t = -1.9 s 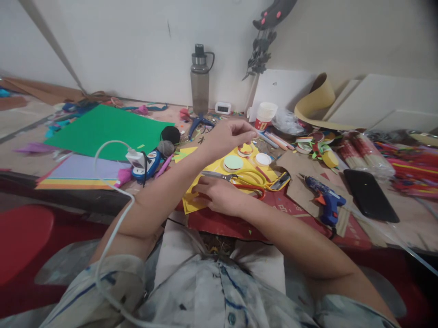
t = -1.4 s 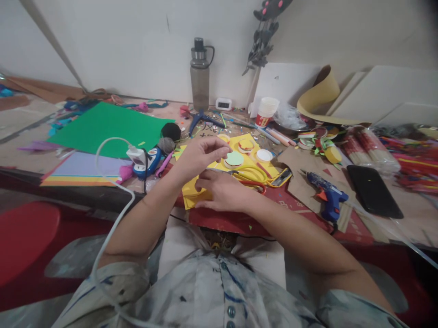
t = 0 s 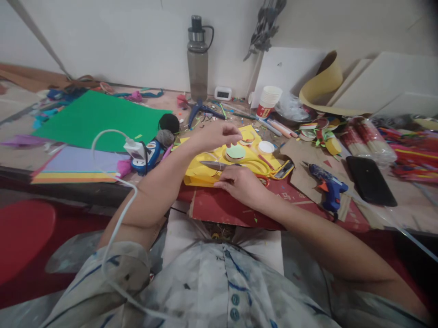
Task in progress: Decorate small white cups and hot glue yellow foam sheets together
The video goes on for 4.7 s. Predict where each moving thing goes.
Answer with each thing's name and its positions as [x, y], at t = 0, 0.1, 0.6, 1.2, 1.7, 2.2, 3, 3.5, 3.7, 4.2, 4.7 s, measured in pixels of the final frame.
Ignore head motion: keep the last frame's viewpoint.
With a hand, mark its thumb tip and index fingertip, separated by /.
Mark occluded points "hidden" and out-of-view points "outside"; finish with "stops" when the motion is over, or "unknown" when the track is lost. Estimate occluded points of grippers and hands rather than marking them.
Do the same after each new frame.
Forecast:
scissors with red and yellow handles: [236, 168] [236, 168] [234, 169] [246, 159] [257, 145] [247, 139] [275, 131] [278, 131] [279, 133] [280, 139] [280, 139]
left hand: [242, 141]/[240, 142] [241, 149]/[242, 149] [235, 150]/[237, 151] [214, 104]/[214, 109] [229, 98]/[232, 116] [249, 150]/[247, 149] [236, 220]/[256, 225] [243, 124]/[239, 129] [233, 117]/[232, 123] [233, 114]/[228, 120] [234, 119]/[229, 125]
right hand: [214, 183]/[220, 189] [214, 179]/[220, 187] [243, 177]/[239, 166] [256, 167]/[253, 156] [260, 156]/[260, 143] [254, 149]/[255, 136] [274, 135]/[279, 128] [282, 138]/[287, 129] [282, 141]/[284, 129] [233, 166]/[229, 160] [216, 184]/[216, 189]

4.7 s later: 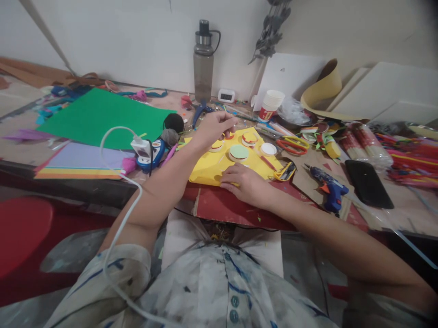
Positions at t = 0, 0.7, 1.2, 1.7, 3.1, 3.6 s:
yellow foam sheet: [214, 170] [214, 171] [220, 169] [222, 159] [218, 166] [227, 173]
left hand: [239, 120]/[234, 126] [243, 131]/[240, 136] [243, 125]/[245, 124] [233, 151]/[235, 151] [240, 149]/[234, 158] [240, 169]/[254, 160]
right hand: [220, 184]/[220, 188] [225, 183]/[223, 188] [241, 168]/[236, 169] [237, 165]/[234, 158] [234, 168]/[240, 141] [238, 186]/[227, 185]

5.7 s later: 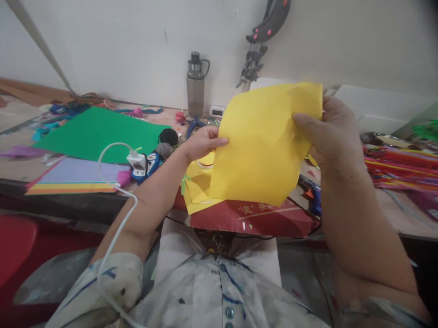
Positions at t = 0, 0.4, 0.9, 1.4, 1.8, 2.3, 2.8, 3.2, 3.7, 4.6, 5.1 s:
yellow foam sheet: [264, 144] [239, 132] [233, 134] [235, 128] [239, 125] [240, 111] [226, 106] [237, 124] [234, 131] [236, 130] [234, 133]
left hand: [229, 139]/[230, 138] [209, 105]/[206, 101] [212, 117]/[201, 92] [212, 121]/[207, 104] [215, 123]/[210, 107] [211, 108]/[229, 128] [217, 121]/[213, 111] [222, 123]/[220, 119] [215, 114]/[217, 117] [229, 128]/[225, 125] [223, 122]/[221, 122]
right hand: [293, 114]/[300, 101] [266, 117]/[289, 89] [261, 122]/[264, 111] [263, 126]/[265, 117] [271, 118]/[271, 119] [259, 136]/[247, 136] [241, 136]/[257, 112] [249, 129]/[248, 129] [246, 135]/[242, 133] [249, 131]/[248, 131] [246, 133]/[245, 133]

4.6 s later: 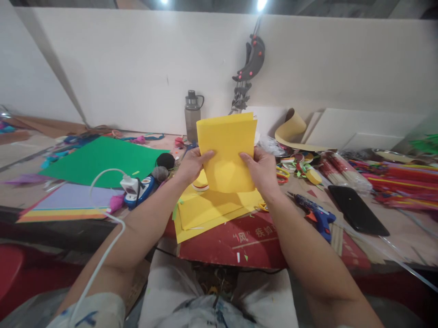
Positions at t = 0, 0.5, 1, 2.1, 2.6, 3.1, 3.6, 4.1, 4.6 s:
yellow foam sheet: [227, 153] [225, 156] [224, 155] [217, 137] [218, 134] [218, 131] [233, 152] [233, 154] [242, 161]
left hand: [218, 151]/[217, 149] [213, 147]/[213, 146] [214, 147]/[211, 145] [213, 148]/[212, 149] [210, 149]/[211, 147] [204, 140]/[207, 140] [218, 151]/[221, 154] [213, 142]/[219, 148] [222, 155]/[225, 162]
right hand: [240, 154]/[240, 153] [237, 155]/[237, 155] [234, 155]/[235, 158] [236, 159]/[234, 157] [238, 159]/[236, 156] [236, 159]/[236, 155] [246, 147]/[246, 151] [247, 147]/[257, 159] [258, 141]/[258, 142]

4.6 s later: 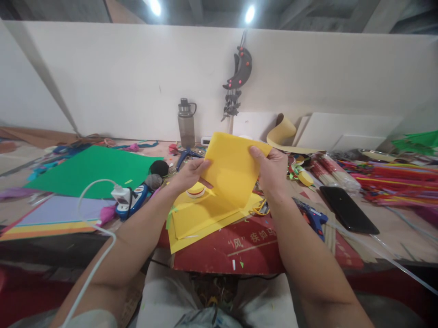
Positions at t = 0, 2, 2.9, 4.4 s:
yellow foam sheet: [235, 167] [217, 144] [232, 140] [221, 147]
left hand: [215, 162]/[219, 168] [202, 148]/[202, 151] [218, 164]/[214, 166] [208, 153]/[209, 155]

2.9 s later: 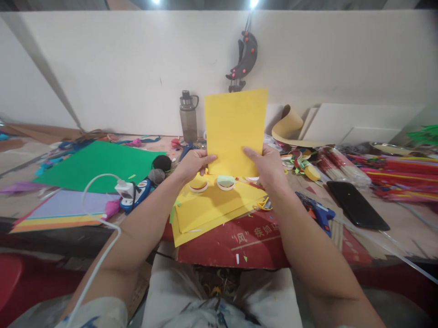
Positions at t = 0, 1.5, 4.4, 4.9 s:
yellow foam sheet: [235, 133] [225, 141] hidden [187, 117]
small white cup with green top: [226, 183] [226, 183] [197, 182] [195, 182]
left hand: [221, 158]/[217, 160] [211, 147]/[212, 149] unknown
right hand: [242, 147]/[244, 145] [238, 150]/[237, 147] [210, 183]/[207, 180] [204, 191]/[201, 182]

